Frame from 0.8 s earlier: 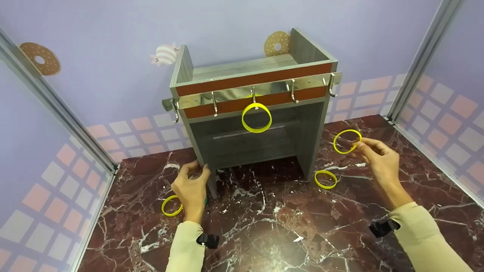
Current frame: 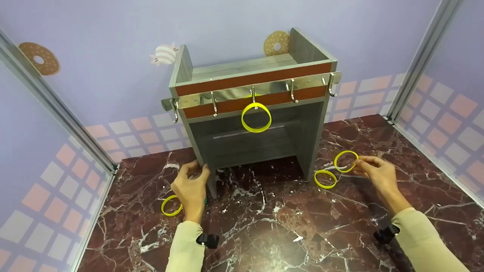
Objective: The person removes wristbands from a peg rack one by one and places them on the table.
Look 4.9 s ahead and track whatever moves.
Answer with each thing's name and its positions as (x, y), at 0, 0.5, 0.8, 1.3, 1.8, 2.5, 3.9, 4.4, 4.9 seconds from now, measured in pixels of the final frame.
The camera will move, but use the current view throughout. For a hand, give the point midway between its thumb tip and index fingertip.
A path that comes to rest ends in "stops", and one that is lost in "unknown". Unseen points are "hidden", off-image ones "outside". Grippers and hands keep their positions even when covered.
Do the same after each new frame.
yellow wristband: (346, 161) (346, 170) (345, 173) stops
right hand: (353, 156) (350, 165) (350, 168) (350, 170) (348, 163) (327, 146) (279, 129) (267, 127) (265, 122)

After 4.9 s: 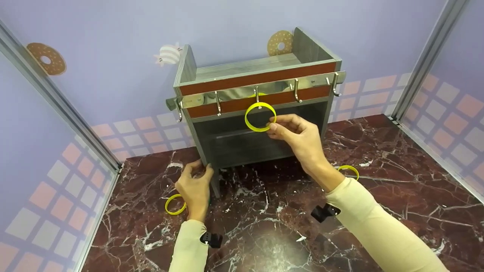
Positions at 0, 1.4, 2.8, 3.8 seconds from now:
yellow wristband: (261, 117) (272, 116) (326, 135) (357, 138)
right hand: (268, 121) (283, 118) (335, 135) (364, 136)

